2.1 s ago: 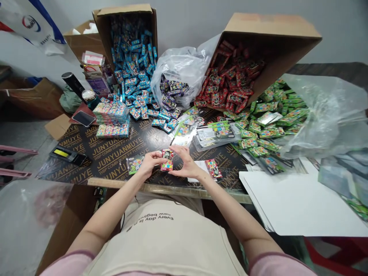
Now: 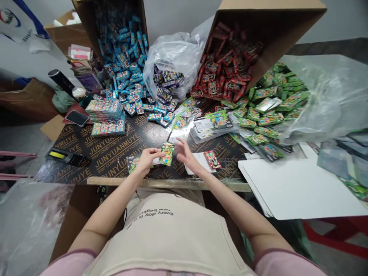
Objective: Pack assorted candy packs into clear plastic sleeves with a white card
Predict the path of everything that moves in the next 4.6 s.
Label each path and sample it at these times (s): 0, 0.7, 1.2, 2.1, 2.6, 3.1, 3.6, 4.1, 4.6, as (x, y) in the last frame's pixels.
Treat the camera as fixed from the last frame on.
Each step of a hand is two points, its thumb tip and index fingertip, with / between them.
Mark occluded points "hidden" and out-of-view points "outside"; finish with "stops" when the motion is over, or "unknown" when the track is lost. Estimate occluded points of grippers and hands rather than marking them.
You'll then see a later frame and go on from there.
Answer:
clear sleeve with printed card: (144, 163) (153, 161) (162, 158) (165, 160) stops
left hand: (167, 154)/(163, 154) (156, 172)/(157, 146) (154, 144)/(156, 145) (165, 144)/(162, 141) (165, 145)/(162, 144) (166, 147)/(170, 147) (167, 148)/(171, 148) (166, 148)/(167, 150) (165, 148)/(164, 150)
right hand: (176, 155)/(171, 142) (171, 168)/(167, 147) (169, 134)/(173, 132) (172, 141)/(173, 141) (172, 142)/(173, 143) (184, 148)/(182, 147) (185, 157)/(185, 159) (186, 145)/(190, 148) (167, 145)/(168, 146)

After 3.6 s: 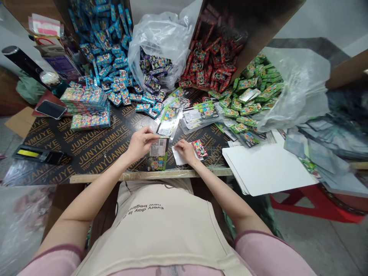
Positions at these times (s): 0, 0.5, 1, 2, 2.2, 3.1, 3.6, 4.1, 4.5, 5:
clear sleeve with printed card: (159, 153) (158, 153) (157, 153) (134, 153) (128, 149) (126, 156) (123, 156) (106, 130) (87, 117) (90, 115)
white label sheet: (182, 155) (182, 155) (182, 155) (184, 154) (184, 154) (179, 155) (179, 155) (179, 155) (179, 155) (168, 146)
red candy pack: (200, 149) (200, 149) (200, 149) hidden hidden hidden hidden hidden (199, 156) (199, 155)
left hand: (157, 139)/(161, 139) (156, 139)/(157, 141) (155, 139)/(154, 141) (145, 165)/(152, 153) (149, 154)/(149, 146) (125, 143)/(124, 144) (127, 142)/(122, 142) (109, 137)/(108, 130) (108, 124)/(109, 116) (154, 140)/(159, 143)
right hand: (175, 147)/(175, 150) (176, 136)/(180, 138) (157, 136)/(158, 136) (187, 146)/(187, 148) (189, 145)/(189, 146) (127, 137)/(132, 137) (122, 139)/(127, 139) (149, 117)/(152, 112) (188, 146)/(189, 140) (179, 144)/(179, 148)

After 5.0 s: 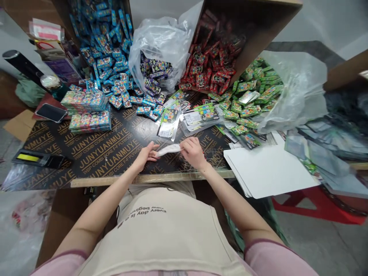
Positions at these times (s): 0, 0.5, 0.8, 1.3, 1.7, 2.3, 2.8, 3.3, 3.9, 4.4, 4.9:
white label sheet: (170, 150) (158, 152) (162, 155) (162, 147) (160, 145) (166, 159) (182, 156) (192, 160) stops
red candy pack: (201, 158) (201, 157) (201, 157) (201, 157) (201, 157) (201, 157) (212, 148) (193, 154) stops
clear sleeve with printed card: (168, 123) (168, 123) (168, 123) (168, 123) (168, 123) (168, 123) (168, 123) (168, 123) (162, 121) (163, 119) (152, 146)
blue candy pack: hidden hidden hidden hidden hidden hidden hidden hidden (146, 133) (139, 140) (128, 152)
left hand: (156, 144)/(160, 146) (153, 153)/(147, 135) (152, 148)/(148, 149) (151, 146)/(141, 134) (157, 152)/(154, 147) (157, 152)/(154, 152) (178, 150)/(171, 150) (166, 124)/(161, 120) (166, 144)/(161, 135) (158, 127)/(153, 113) (156, 149)/(155, 150)
right hand: (181, 147)/(180, 151) (170, 155)/(171, 137) (171, 148)/(172, 132) (170, 149)/(172, 134) (169, 151)/(168, 144) (173, 148)/(173, 152) (205, 151)/(213, 139) (178, 132)/(182, 123) (170, 115)/(170, 107) (168, 102)/(167, 105) (154, 131)/(163, 127)

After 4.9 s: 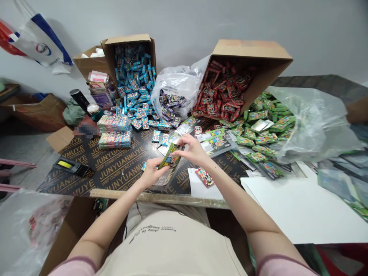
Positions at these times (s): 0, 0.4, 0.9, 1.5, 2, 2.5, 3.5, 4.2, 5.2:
clear sleeve with printed card: (167, 163) (158, 178) (154, 173) (156, 181) (157, 177) (157, 172) (170, 170) (167, 174) (167, 176)
left hand: (170, 167)/(169, 168) (164, 186)/(171, 170) (160, 172)/(164, 171) (159, 177)/(165, 173) (161, 177)/(162, 179) (155, 166)/(154, 173) (167, 169)/(169, 166) (162, 163)/(164, 161) (168, 168)/(168, 170)
right hand: (170, 151)/(178, 148) (166, 176)/(164, 163) (169, 160)/(173, 149) (165, 174)/(162, 166) (164, 170)/(162, 164) (161, 166)/(160, 160) (173, 159)/(174, 157) (177, 164)/(176, 160) (176, 169)/(175, 168)

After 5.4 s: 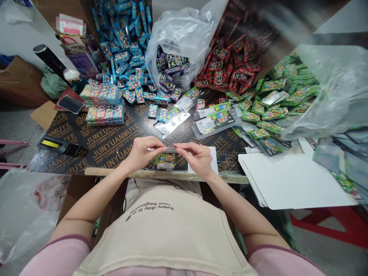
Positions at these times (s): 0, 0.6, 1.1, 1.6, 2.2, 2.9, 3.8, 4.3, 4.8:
clear sleeve with printed card: (166, 158) (160, 155) (121, 151) (116, 156) (130, 154) (145, 147) (151, 147) (156, 147) (159, 145)
blue candy pack: hidden hidden (151, 142) (157, 145) (159, 148) (163, 142) hidden hidden hidden
purple candy pack: hidden hidden hidden hidden hidden hidden (173, 115) (175, 146) hidden
left hand: (167, 149)/(168, 151) (154, 145)/(153, 147) (100, 149)/(94, 146) (158, 147)/(155, 141) (142, 161)/(148, 139) (156, 155)/(156, 129) (160, 158)/(166, 137) (163, 157)/(161, 129) (165, 156)/(168, 135)
right hand: (177, 149)/(175, 148) (174, 137)/(171, 130) (156, 149)/(154, 139) (159, 155)/(159, 135) (160, 157)/(157, 142) (165, 148)/(164, 133) (173, 123)/(177, 104) (173, 156)/(170, 135) (193, 107)/(194, 100)

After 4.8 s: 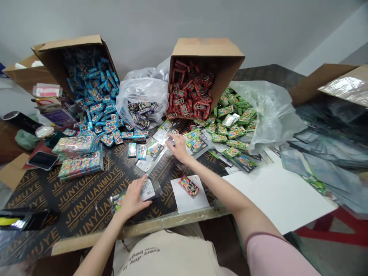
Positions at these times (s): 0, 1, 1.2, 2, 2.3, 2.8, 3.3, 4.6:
clear sleeve with printed card: (135, 196) (139, 191) (135, 194) (104, 246) (104, 246) (104, 246) (104, 246) (129, 218)
red candy pack: hidden hidden (178, 121) (153, 182) (149, 187) (145, 199) (151, 198) hidden
left hand: (148, 201)/(147, 176) (149, 203)/(151, 182) (150, 202)/(152, 181) (152, 188)/(152, 182) (144, 190)/(139, 179) (141, 189)/(142, 185) (148, 196)/(150, 191) (143, 207)/(140, 184)
right hand: (165, 144)/(165, 136) (180, 111)/(184, 103) (177, 121)/(177, 116) (153, 176)/(149, 163) (155, 195)/(153, 177) (150, 214)/(148, 188) (154, 209)/(151, 183) (223, 154)/(234, 146)

